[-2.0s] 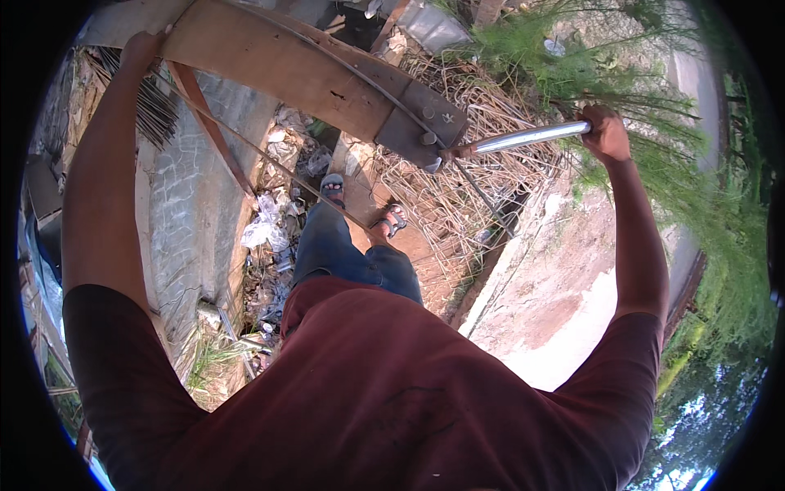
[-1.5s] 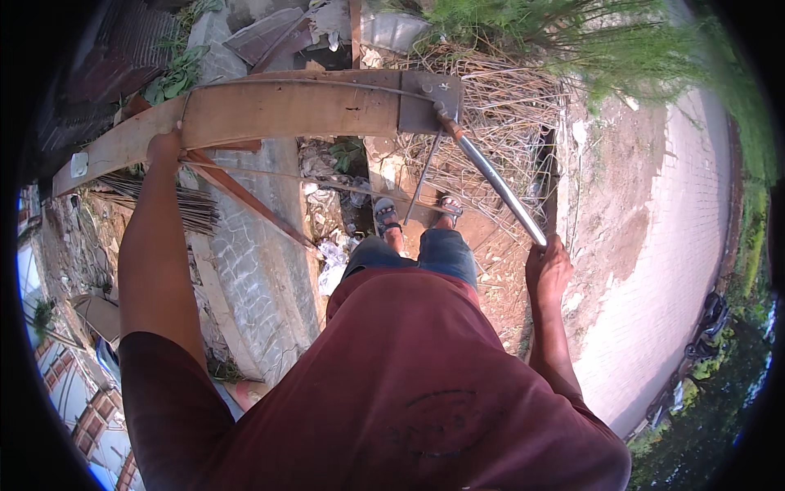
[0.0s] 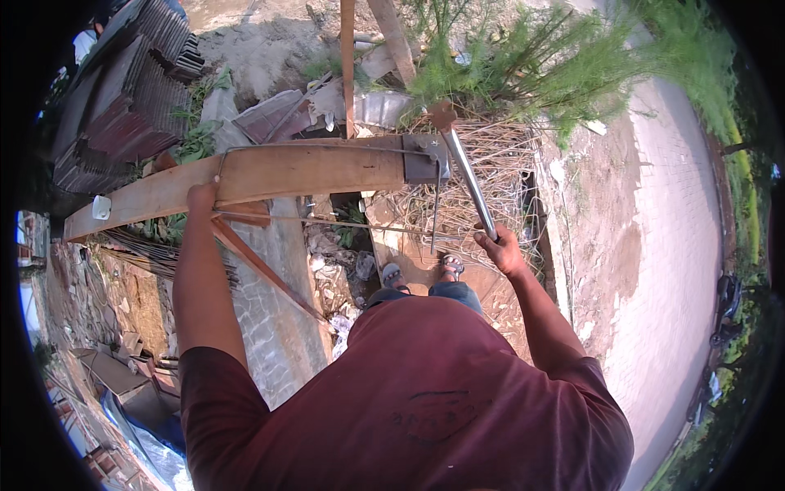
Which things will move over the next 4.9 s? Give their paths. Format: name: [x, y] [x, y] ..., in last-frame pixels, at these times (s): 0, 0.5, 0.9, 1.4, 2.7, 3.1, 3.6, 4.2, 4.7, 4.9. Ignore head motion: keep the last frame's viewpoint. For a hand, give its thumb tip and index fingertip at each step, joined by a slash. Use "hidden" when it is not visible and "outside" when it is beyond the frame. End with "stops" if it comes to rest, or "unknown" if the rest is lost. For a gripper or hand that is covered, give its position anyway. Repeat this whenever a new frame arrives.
steel rebar bending lever: [469, 178] [473, 130] [541, 51] [468, 97] [497, 126] [483, 125] [483, 132] [492, 140] [487, 215] [487, 194]
thin steel rebar rod: [337, 147] [323, 145] [328, 142] [336, 147] [356, 173] [360, 174] [353, 180] [352, 167] [342, 155] [338, 147]
left hand: [218, 176]/[208, 190] [190, 168]/[199, 161] [193, 123]/[200, 125] [220, 173]/[215, 175] [210, 179]/[196, 180] [208, 184]/[195, 185] [209, 175]/[196, 181] [209, 171]/[200, 175] [217, 168]/[212, 173] [219, 166]/[213, 168]
right hand: [479, 236]/[480, 231] [486, 223]/[490, 223] [520, 128]/[523, 132] [469, 157]/[478, 165] [517, 81]/[516, 76] [496, 77]/[492, 75] [502, 89]/[499, 86] [518, 103]/[516, 99] [536, 244]/[537, 242] [532, 214]/[535, 213]

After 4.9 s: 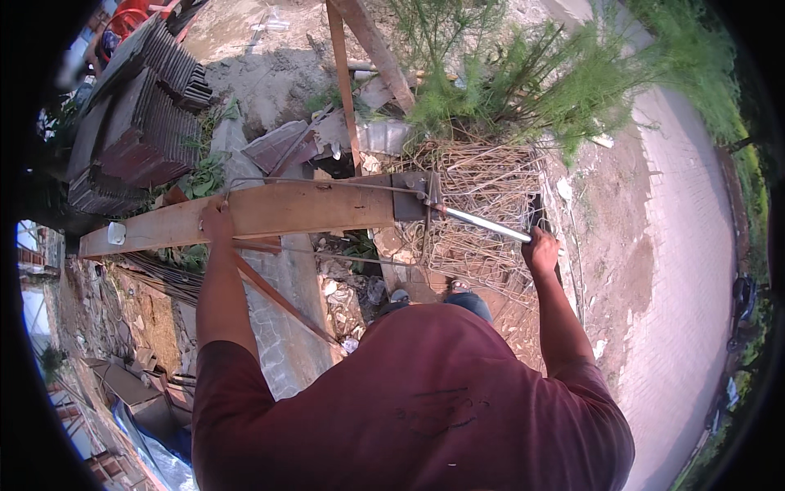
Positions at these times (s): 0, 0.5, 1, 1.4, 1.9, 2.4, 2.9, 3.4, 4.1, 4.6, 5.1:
steel rebar bending lever: [485, 223] [481, 241] [502, 206] [510, 207] [519, 268] [511, 225] [475, 228] [485, 224] [493, 159] [477, 152] [475, 154]
thin steel rebar rod: [337, 183] [337, 181] [347, 183] [372, 238] [405, 206] [397, 211] [403, 211] [410, 214] [432, 208] stops
left hand: [225, 204]/[219, 206] [223, 211]/[220, 211] [284, 212]/[275, 202] [337, 248]/[341, 233] [336, 244]/[336, 248] [334, 244]/[338, 252] [334, 243]/[335, 248] [338, 247]/[341, 251] [349, 247]/[350, 251] [351, 249]/[352, 254] [346, 244]/[351, 251]
right hand: [531, 241]/[533, 240] [518, 271]/[526, 274] [528, 243]/[535, 248] [515, 252]/[519, 261] [538, 294]/[544, 293] [534, 256]/[539, 263] [519, 248]/[529, 256] [526, 242]/[541, 239] [515, 138]/[516, 131] [487, 119]/[485, 114] [499, 116]/[497, 110]

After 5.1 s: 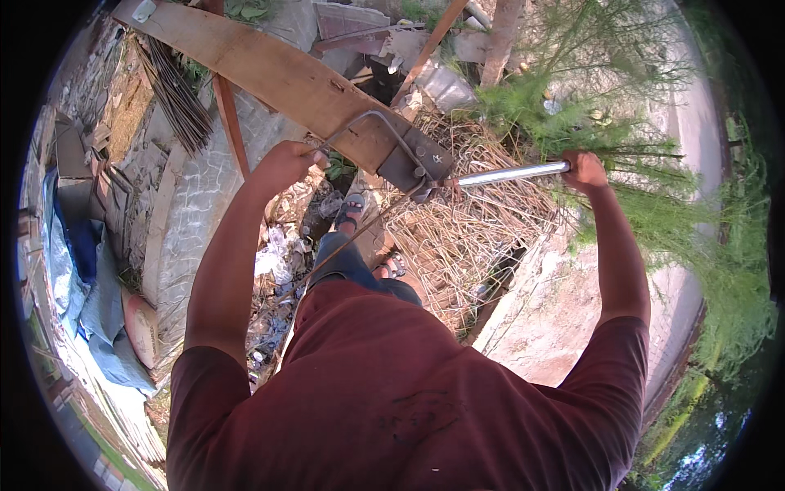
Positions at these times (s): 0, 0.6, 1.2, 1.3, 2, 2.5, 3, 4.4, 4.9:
steel rebar bending lever: [509, 174] [473, 240] [498, 242] [529, 244] [495, 304] [481, 326] [440, 319] [262, 43] [274, 39]
thin steel rebar rod: [423, 184] [419, 176] [427, 176] [429, 176] [386, 290] hidden hidden hidden hidden
left hand: [318, 155]/[319, 164] [328, 144]/[327, 155] [339, 141]/[340, 154] [335, 144]/[338, 158] [393, 281]/[391, 274] [561, 244]/[571, 220] [251, 304]/[246, 305] [289, 251]/[290, 253] [199, 149]/[199, 155]
right hand: [560, 165]/[564, 159] [506, 305]/[513, 317] [483, 319]/[485, 326] [489, 313]/[479, 322] [426, 373]/[426, 381] [467, 352]/[465, 362] [443, 342]/[447, 341] [274, 63]/[297, 40] [276, 64]/[297, 41]

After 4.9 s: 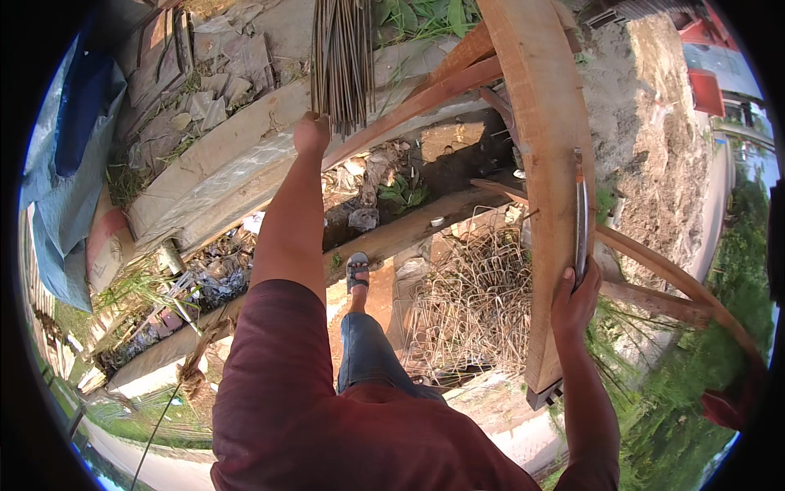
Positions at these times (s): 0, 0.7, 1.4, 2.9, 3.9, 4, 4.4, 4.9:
steel rebar bending lever: [580, 218] [576, 220] [572, 212] [534, 304] [446, 367] [440, 370] [448, 368] [476, 334]
thin steel rebar rod: [318, 61] [348, 82] [294, 333] [341, 310] [369, 357] [343, 347] [322, 383] [317, 385]
left hand: [327, 115]/[318, 118] [354, 226]/[352, 228] [353, 414]/[376, 404] [324, 392]/[331, 396] [311, 439]/[313, 440] [297, 436]/[299, 436] [279, 450]/[282, 451] [273, 453]/[276, 456]
right hand: [570, 271]/[590, 258] [567, 270]/[588, 258] [565, 254]/[584, 248] [519, 315]/[520, 315] [449, 381]/[452, 376] [442, 386]/[445, 382] [451, 390]/[463, 388] [490, 361]/[504, 351]

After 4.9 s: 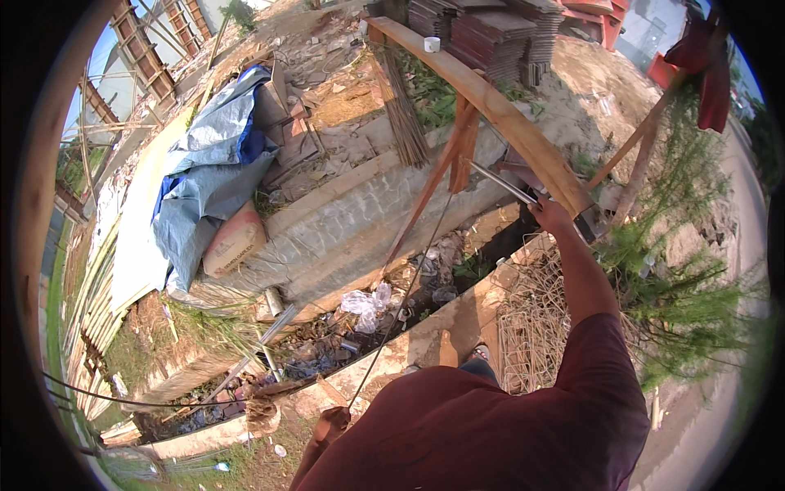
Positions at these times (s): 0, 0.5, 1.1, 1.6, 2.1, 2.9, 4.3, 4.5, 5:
steel rebar bending lever: [505, 185] [491, 174] [507, 170] [481, 268] [495, 264] [591, 290] [656, 351] [647, 366] [647, 392]
thin steel rebar rod: [415, 276] [396, 278] [406, 293] [410, 290] [422, 278] [553, 202] [586, 228] stops
left hand: [347, 409]/[349, 420] [334, 408]/[336, 414] [343, 414]/[344, 424] [364, 381]/[362, 390] [377, 376]/[378, 388] [514, 352]/[508, 352] [600, 253]/[601, 259] [605, 266]/[603, 274] [563, 179]/[554, 168]
right hand: [530, 207]/[539, 206] [514, 192]/[523, 191] [535, 189]/[545, 190] [510, 297]/[521, 296] [516, 302]/[528, 305] [573, 340]/[577, 341] [645, 393]/[650, 398] [636, 405]/[641, 409] [631, 428]/[636, 432]

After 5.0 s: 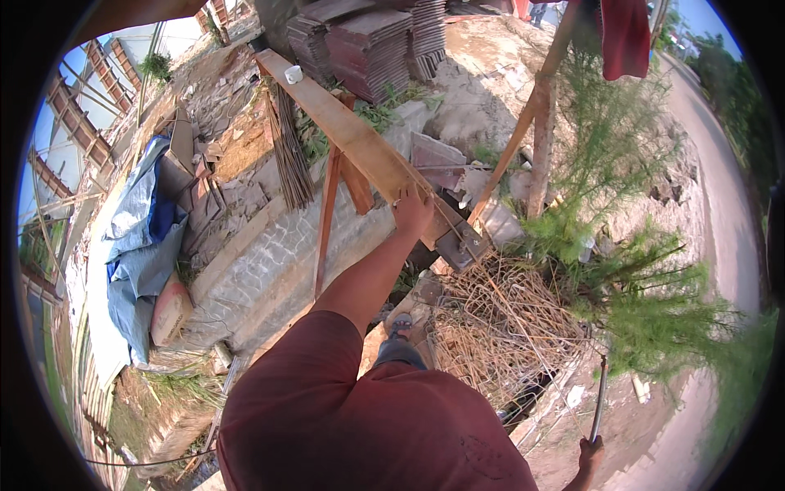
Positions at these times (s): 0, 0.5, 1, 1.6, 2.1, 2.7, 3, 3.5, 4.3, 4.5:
steel rebar bending lever: [600, 400] [601, 386] [570, 380] [591, 349] [544, 293] [538, 266] [533, 256] [529, 267] [526, 250] [525, 249]
thin steel rebar rod: [467, 249] [468, 254] [467, 253] [466, 256] [471, 262] [472, 258] [475, 264] [478, 274] [490, 287] [491, 281]
left hand: [429, 196]/[416, 186] [426, 198]/[408, 183] [429, 197]/[414, 184] [427, 197]/[412, 182] [426, 201]/[411, 184] [428, 200]/[414, 185] [428, 200]/[414, 184] [432, 195]/[415, 177] [509, 304]/[521, 315] [508, 304]/[522, 314]
right hand: [584, 442]/[591, 444] [589, 429]/[596, 432] [571, 421]/[580, 424] [594, 397]/[599, 399] [575, 314]/[580, 309] [566, 254]/[574, 252] [557, 238]/[564, 236] [559, 265]/[560, 262] [565, 247]/[567, 245] [561, 246]/[562, 243]

